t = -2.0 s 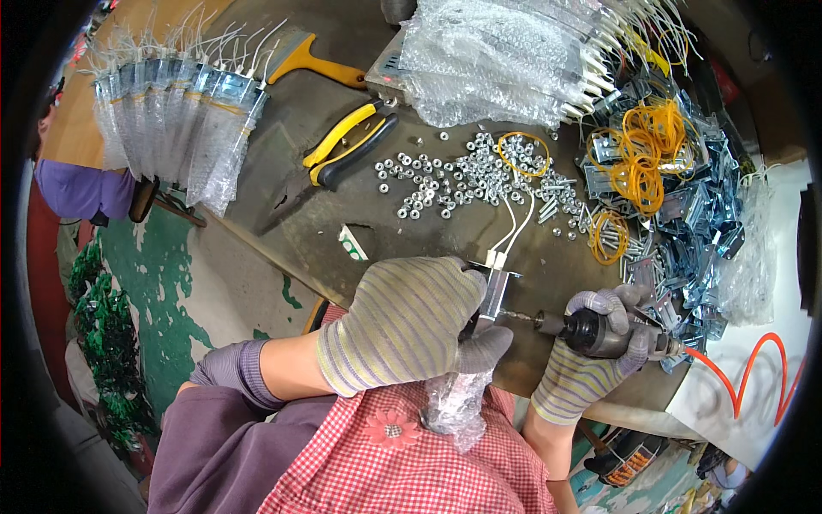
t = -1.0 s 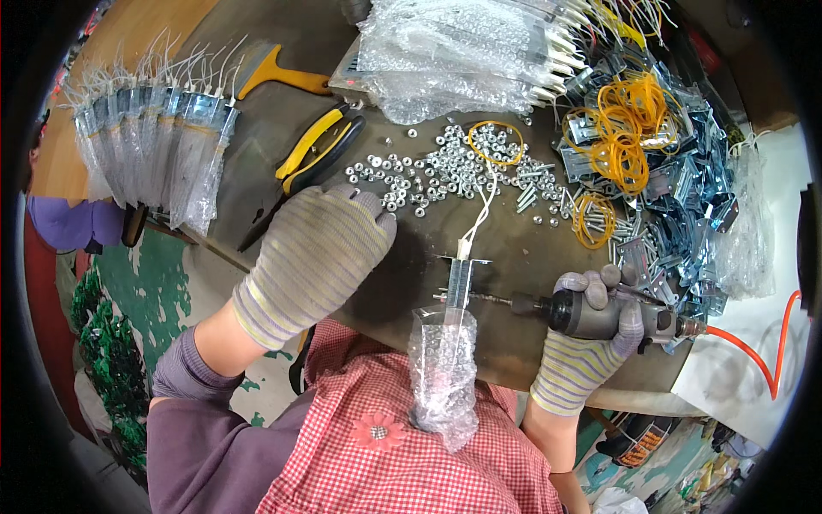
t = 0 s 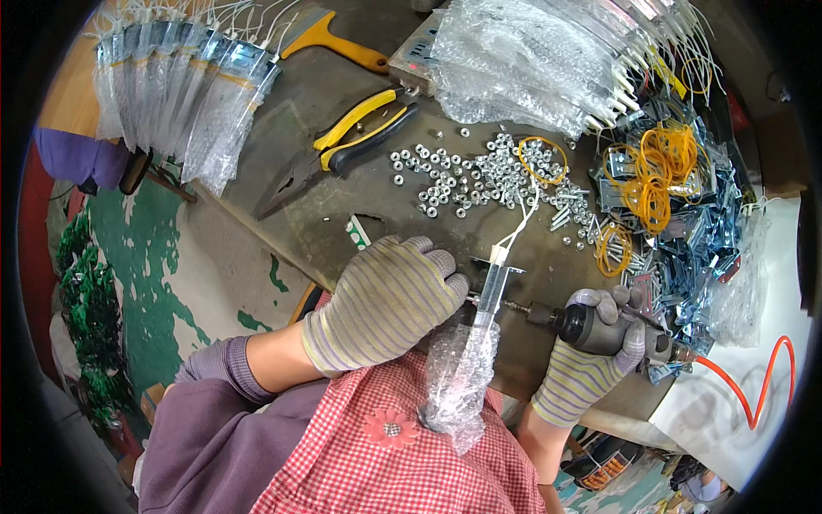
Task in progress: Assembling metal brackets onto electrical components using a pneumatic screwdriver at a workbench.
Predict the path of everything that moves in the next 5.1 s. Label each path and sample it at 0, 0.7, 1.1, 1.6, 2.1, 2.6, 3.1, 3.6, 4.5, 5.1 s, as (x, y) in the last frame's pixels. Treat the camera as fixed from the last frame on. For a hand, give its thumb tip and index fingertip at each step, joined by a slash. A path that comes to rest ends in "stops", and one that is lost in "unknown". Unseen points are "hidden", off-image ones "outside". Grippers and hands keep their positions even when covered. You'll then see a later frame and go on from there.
pneumatic screwdriver: (604, 332) (600, 330) (600, 328) (602, 330) (600, 329) (609, 330) (616, 329) (700, 350) (687, 363) (687, 363)
bubble-wrapped wired component: (469, 352) (469, 352) (469, 352) (469, 352) (469, 352) (465, 352) (474, 369) (572, 265) (534, 269) (516, 277)
left hand: (439, 301)/(438, 291) (442, 306)/(446, 286) (442, 305)/(446, 285) (444, 306)/(442, 288) (442, 306)/(448, 285) (493, 337)/(461, 298) (440, 364)/(488, 354) (534, 285)/(546, 245) (451, 302)/(500, 273) (403, 286)/(449, 268)
right hand: (640, 332)/(639, 288) (640, 329)/(637, 288) (642, 322)/(639, 292) (635, 323)/(636, 291) (634, 322)/(635, 278) (631, 320)/(631, 279) (623, 307)/(625, 272) (691, 327)/(733, 344) (555, 290)/(572, 279) (624, 357)/(606, 294)

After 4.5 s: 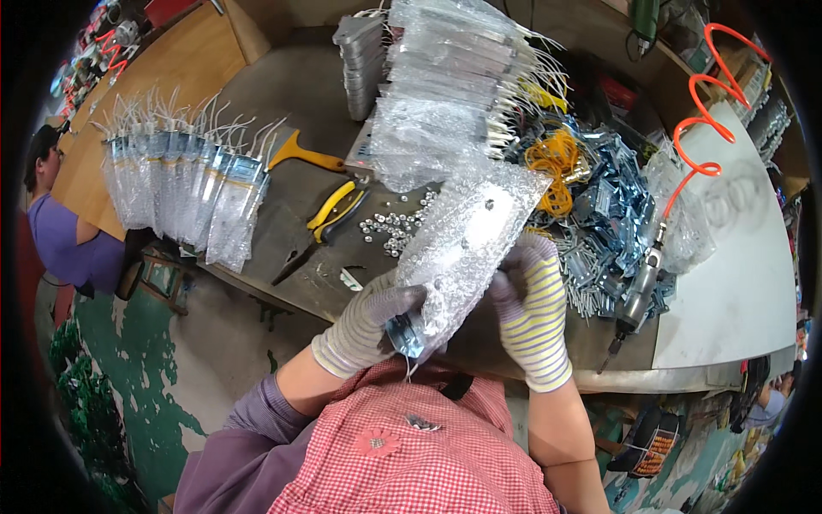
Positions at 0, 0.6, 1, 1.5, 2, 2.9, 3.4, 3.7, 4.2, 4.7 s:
bubble-wrapped wired component: (460, 254) (450, 262) (428, 304) (359, 275) (241, 196) (247, 213) stops
bubble-wrapped wired component: hidden hidden hidden (435, 164) (435, 164) (452, 279) (472, 308) (480, 323) (486, 345) (491, 348)
yellow rubber band: hidden (413, 276) (454, 312) (355, 250) hidden hidden hidden hidden hidden hidden
left hand: (415, 288)/(449, 276) (383, 285)/(412, 278) (415, 282)/(418, 242) (339, 258)/(344, 223) (253, 185)/(217, 153) (441, 319)/(428, 257) (484, 321)/(494, 298) (500, 308)/(502, 292) (506, 326)/(511, 319) (502, 337)/(507, 337)
right hand: (490, 274)/(500, 262) (566, 301)/(529, 263) (467, 282)/(469, 273) (402, 307)/(405, 304) (441, 317)/(437, 308) (460, 304)/(461, 278) (547, 301)/(547, 288) (590, 292)/(593, 279) (513, 308)/(526, 289) (530, 302)/(543, 292)

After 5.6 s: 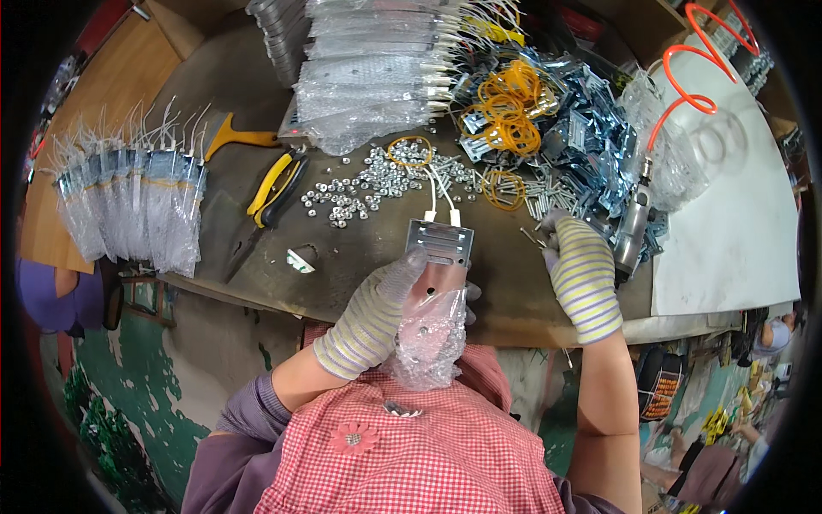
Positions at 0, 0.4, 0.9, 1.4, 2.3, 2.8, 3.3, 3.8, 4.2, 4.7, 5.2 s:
bubble-wrapped wired component: (432, 308) (435, 308) (434, 310) (434, 325) (540, 262) (472, 273) (472, 279) (467, 287) (425, 304) (412, 322) (417, 324)
blue metal bracket: hidden hidden hidden hidden hidden hidden (435, 219) (434, 230) (414, 228) (408, 241) (407, 243)
silver screw: hidden (492, 256) (450, 252) hidden hidden hidden hidden hidden hidden hidden hidden
left hand: (418, 247)/(462, 268) (420, 258)/(452, 266) (423, 258)/(451, 266) (442, 274)/(457, 267) (528, 133)/(538, 130) (494, 183)/(531, 162) (600, 438)/(605, 420) (416, 236)/(414, 211) (395, 224)/(395, 198) (394, 290)/(419, 253) (399, 289)/(419, 253)
right hand: (548, 250)/(550, 228) (499, 270)/(505, 230) (461, 265)/(463, 240) (440, 275)/(423, 231) (512, 252)/(573, 203) (472, 243)/(474, 175) (474, 263)/(462, 196) (478, 280)/(446, 221) (442, 322)/(425, 232) (404, 326)/(434, 248) (622, 245)/(658, 219)

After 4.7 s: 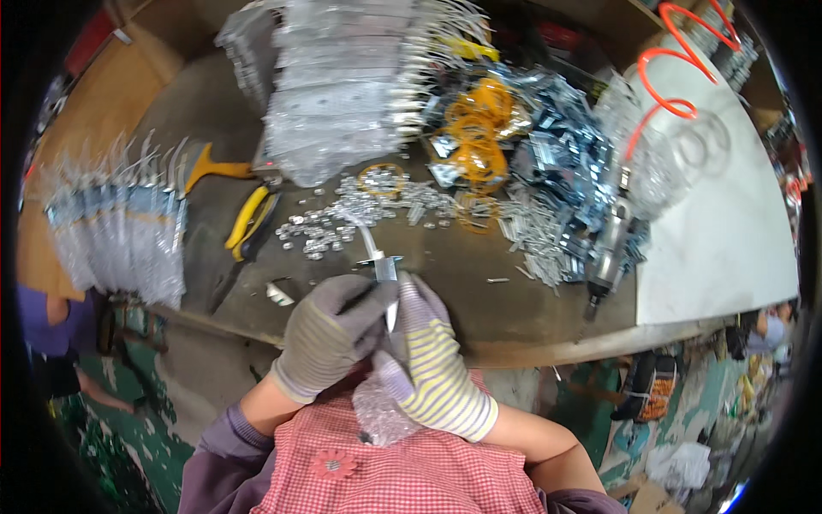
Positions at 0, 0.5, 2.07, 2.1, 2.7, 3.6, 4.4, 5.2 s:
pneumatic screwdriver: (610, 248) (621, 249) (514, 276) stops
left hand: (372, 320)/(394, 284) (378, 318)/(395, 283) (330, 264)/(341, 244) (330, 261)/(341, 243) (331, 274)/(329, 264) (372, 313)/(365, 291) (413, 307)/(371, 306) (328, 252)/(327, 244)
right hand: (383, 355)/(409, 279) (605, 261)/(642, 231) (546, 257)/(538, 237) (545, 257)/(538, 237) (547, 257)/(539, 236) (541, 261)/(537, 236) (540, 263)/(536, 243) (545, 268)/(537, 242)

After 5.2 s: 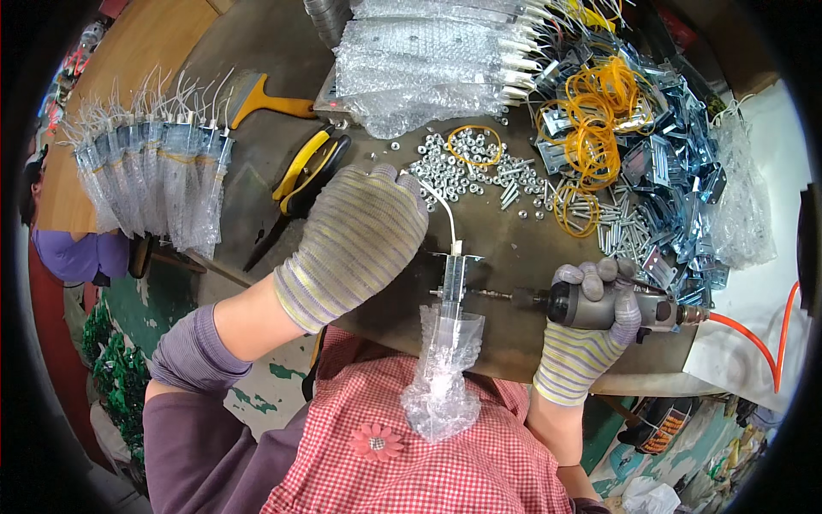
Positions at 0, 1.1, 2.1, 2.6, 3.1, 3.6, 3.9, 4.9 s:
pneumatic screwdriver: (600, 306) (591, 299) (587, 295) (583, 290) (586, 286) (700, 273) (684, 297) (684, 297)
bubble-wrapped wired component: (446, 350) (446, 350) (446, 350) (437, 346) (438, 345) (469, 218) (512, 273) (342, 232)
blue metal bracket: (447, 275) (447, 275) (447, 275) (428, 273) (418, 269) hidden hidden hidden
left hand: (394, 218)/(394, 208) (424, 310)/(424, 286) (427, 310)/(423, 296) (460, 329)/(429, 296) (429, 375)/(454, 364) (443, 265)/(441, 204) (444, 277)/(444, 233) (285, 286)/(340, 243)
right hand: (632, 301)/(630, 266) (625, 282)/(622, 253) (620, 284)/(619, 235) (609, 277)/(607, 246) (604, 264)/(593, 232) (687, 269)/(731, 257) (586, 251)/(601, 201) (487, 164)/(491, 152)

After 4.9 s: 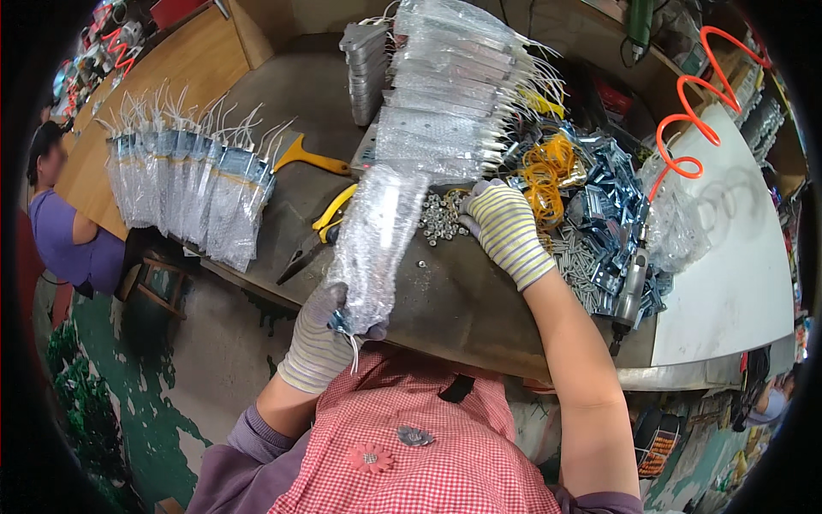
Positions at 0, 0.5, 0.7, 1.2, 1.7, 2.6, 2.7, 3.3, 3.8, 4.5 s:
bubble-wrapped wired component: (372, 251) (399, 239) (393, 236) (427, 256) (432, 278) (223, 202) (235, 192) (238, 211) stops
bubble-wrapped wired component: hidden hidden hidden hidden hidden (433, 154) (433, 154) (441, 156) (456, 258) (462, 299)
left hand: (330, 282)/(365, 264) (350, 269)/(391, 258) (351, 277)/(384, 253) (383, 264)/(390, 249) (399, 295)/(394, 264) (234, 179)/(199, 146) (238, 181)/(210, 146) (438, 147)/(426, 121) (439, 284)/(429, 224) (483, 289)/(486, 267)
right hand: (466, 218)/(469, 210) (462, 215)/(465, 203) (442, 241)/(450, 233) (472, 407)/(421, 321) (450, 385)/(419, 297) (467, 291)/(460, 299) (456, 297)/(452, 301) (445, 305)/(443, 302) (460, 292)/(456, 269) (574, 230)/(572, 211)

